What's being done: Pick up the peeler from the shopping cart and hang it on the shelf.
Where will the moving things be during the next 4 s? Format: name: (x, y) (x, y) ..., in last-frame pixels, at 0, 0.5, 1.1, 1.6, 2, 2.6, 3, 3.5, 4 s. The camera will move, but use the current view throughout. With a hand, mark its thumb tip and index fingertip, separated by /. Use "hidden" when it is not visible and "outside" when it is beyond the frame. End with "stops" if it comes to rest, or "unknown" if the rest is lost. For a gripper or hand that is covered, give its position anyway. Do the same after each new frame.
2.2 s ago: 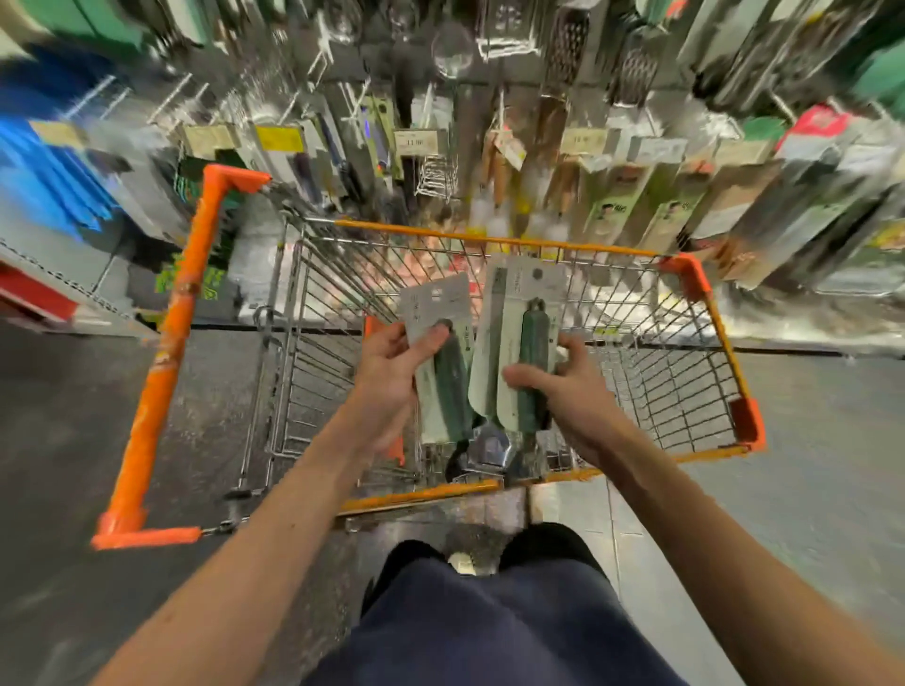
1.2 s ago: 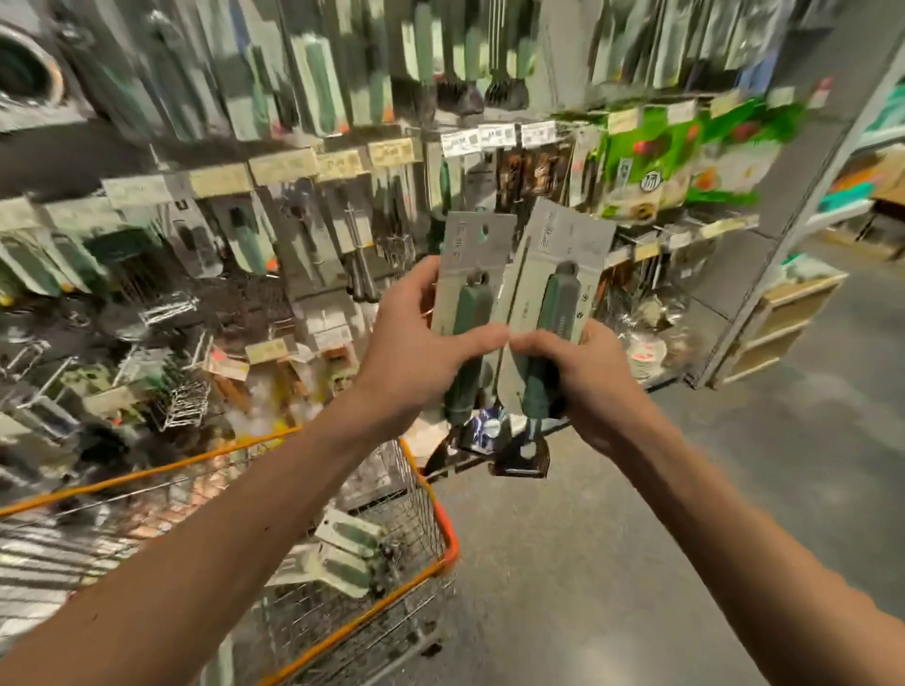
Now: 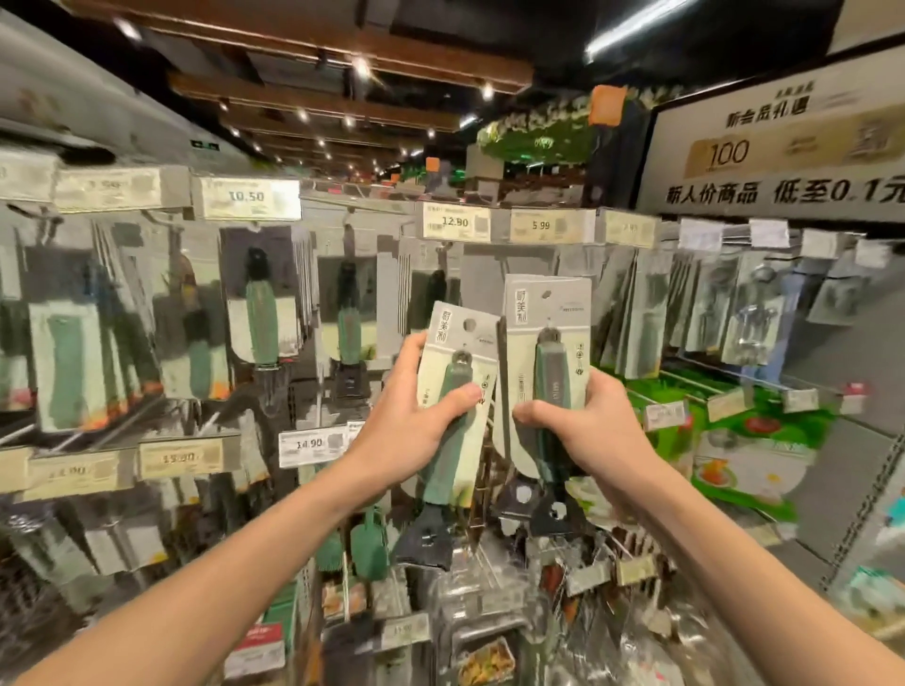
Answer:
green-handled Y peeler on card: (451, 431) (458, 353) (457, 329) (455, 311) hidden hidden hidden hidden hidden
green-handled Y peeler on card: (509, 403) (492, 336) (487, 326) (481, 334) (464, 336) (459, 321) (452, 310) (455, 312) hidden
green-handled Y peeler on card: (552, 399) (535, 323) (531, 314) (522, 323) (501, 334) (510, 339) (511, 339) (497, 332) (465, 315)
hinged 12.90 price tag holder: (457, 222) (457, 222) (461, 187) (461, 187) (465, 190) (457, 186) (450, 183) (459, 185) (459, 184)
left hand: (472, 387)/(456, 337) (476, 292)/(442, 250) (466, 269)/(435, 191) (464, 265)/(431, 191) (458, 254)/(434, 187) (428, 259)/(433, 187) (423, 266)/(423, 186) (451, 250)/(427, 186) (451, 266)/(432, 185)
right hand: (513, 408)/(525, 379) (505, 336)/(517, 312) (502, 326)/(511, 304) (494, 336)/(500, 312) (476, 349)/(476, 326) (487, 352)/(493, 330) (486, 349)/(493, 327) (479, 318)/(471, 311) (457, 285)/(445, 278)

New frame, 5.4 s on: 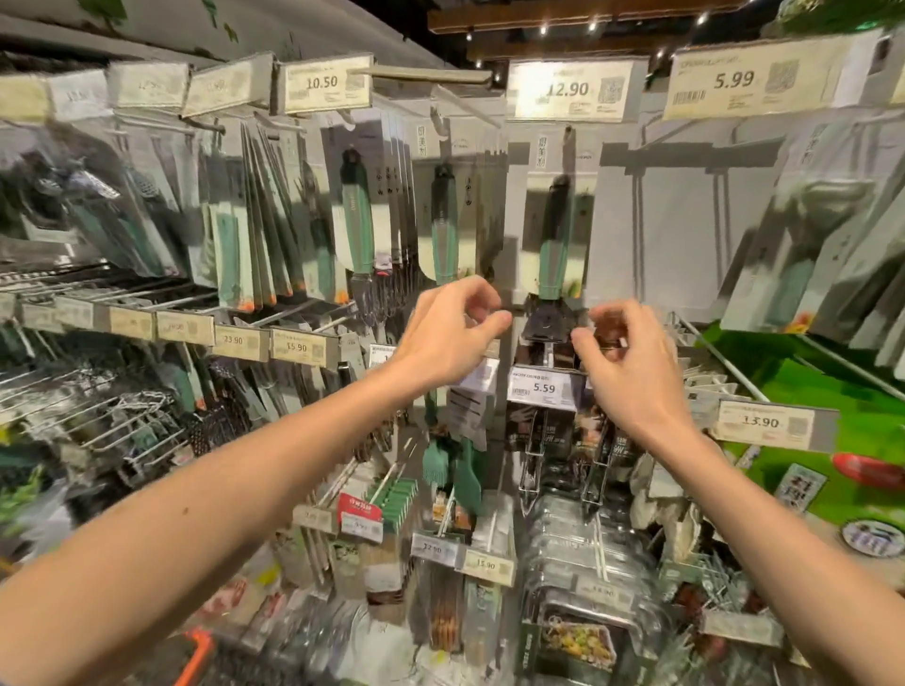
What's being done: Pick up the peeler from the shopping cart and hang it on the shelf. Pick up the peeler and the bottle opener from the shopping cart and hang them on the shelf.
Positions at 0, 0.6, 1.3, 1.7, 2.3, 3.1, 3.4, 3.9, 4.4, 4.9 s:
left hand: (507, 312)/(501, 309) outside outside outside outside outside outside outside outside outside
right hand: (575, 326)/(583, 315) outside outside outside outside outside outside outside outside outside

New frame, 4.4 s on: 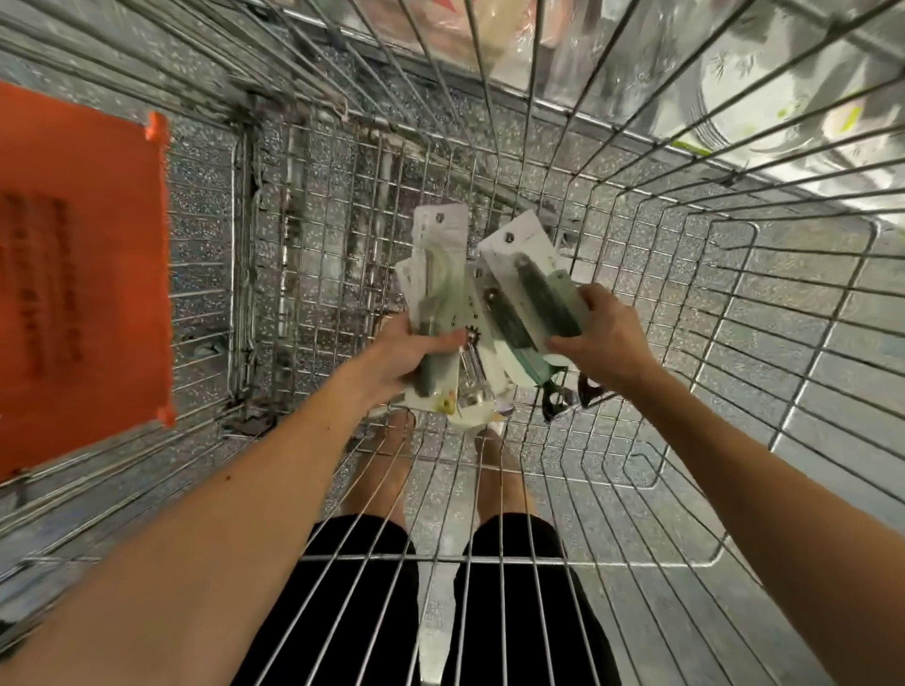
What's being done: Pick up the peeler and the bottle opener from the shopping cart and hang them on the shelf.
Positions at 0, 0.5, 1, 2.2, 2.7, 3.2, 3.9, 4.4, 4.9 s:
slim green swivel peeler in blister pack: (437, 308) (432, 291) (329, 371) hidden hidden hidden hidden hidden hidden
metal corkscrew bottle opener on card: (477, 361) (482, 336) (459, 464) hidden hidden hidden hidden hidden hidden
green-handled Y peeler on card: (515, 337) (502, 415) (508, 609) hidden hidden hidden hidden hidden hidden
green-handled Y peeler on card: (540, 297) (521, 306) (580, 372) hidden hidden hidden hidden hidden hidden
left hand: (467, 340)/(457, 320) (469, 321)/(440, 302) (436, 445)/(395, 364) unknown
right hand: (548, 339)/(568, 295) (516, 348)/(524, 317) (562, 445)/(539, 369) unknown

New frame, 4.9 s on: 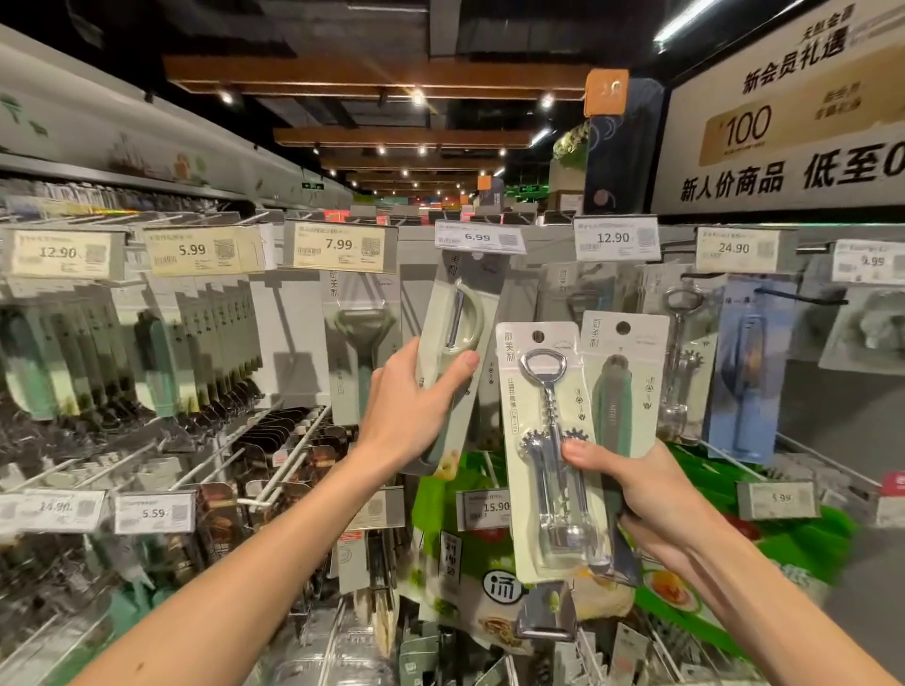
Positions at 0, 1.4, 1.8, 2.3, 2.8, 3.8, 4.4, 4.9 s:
metal corkscrew bottle opener on card: (552, 450) (570, 427) (579, 434) (622, 424) (674, 412) (719, 359) (707, 347) (733, 357)
green-handled Y peeler on card: (546, 605) (548, 565) (628, 469) (681, 456) (749, 439) (817, 456) (777, 453) (598, 539)
green-handled Y peeler on card: (617, 417) (647, 411) (697, 431) (751, 404) (822, 381) (888, 404) (840, 390) (659, 465)
hinged 24.90 price tag holder: (738, 250) (738, 250) (738, 250) (738, 250) (738, 250) (753, 211) (723, 255) (723, 255)
left hand: (473, 350)/(465, 357) (580, 429)/(541, 393) (575, 442)/(556, 412) (633, 398)/(596, 378) (677, 390)/(648, 353) (722, 326)/(718, 216) (704, 351)/(652, 313) (608, 506)/(589, 478)
right hand: (566, 459)/(558, 415) (594, 424)/(594, 395) (643, 433)/(646, 414) (699, 412)/(697, 393) (767, 395)/(768, 377) (833, 419)/(822, 395) (794, 413)/(784, 382) (640, 476)/(615, 465)

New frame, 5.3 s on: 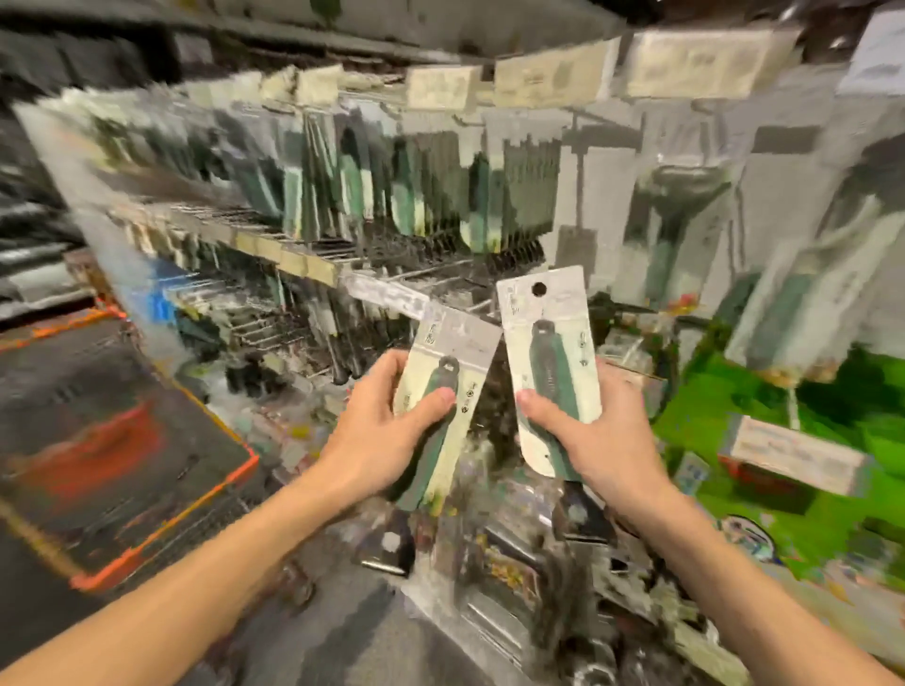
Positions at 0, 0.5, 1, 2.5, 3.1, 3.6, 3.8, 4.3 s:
green-handled Y peeler on card: (431, 431) (251, 316) (295, 248) (326, 164) (331, 180) (394, 217) (418, 220) (443, 204)
green-handled Y peeler on card: (553, 389) (249, 268) (318, 216) (334, 178) (364, 179) (295, 131) stops
hinged 12.90 price tag holder: (443, 88) (443, 88) (443, 88) (443, 88) (443, 88) (443, 88) (443, 75) (459, 39)
left hand: (462, 390)/(440, 369) (261, 286)/(262, 262) (305, 179)/(301, 231) (331, 104)/(345, 76) (336, 121)/(356, 124) (394, 133)/(405, 146) (412, 135)/(409, 80) (443, 131)/(404, 52)
right hand: (519, 391)/(537, 370) (318, 267)/(313, 261) (382, 223)/(378, 206) (375, 140)/(403, 174) (400, 161)/(436, 169) (416, 170)/(420, 185) (441, 165)/(431, 169) (467, 142)/(460, 165)

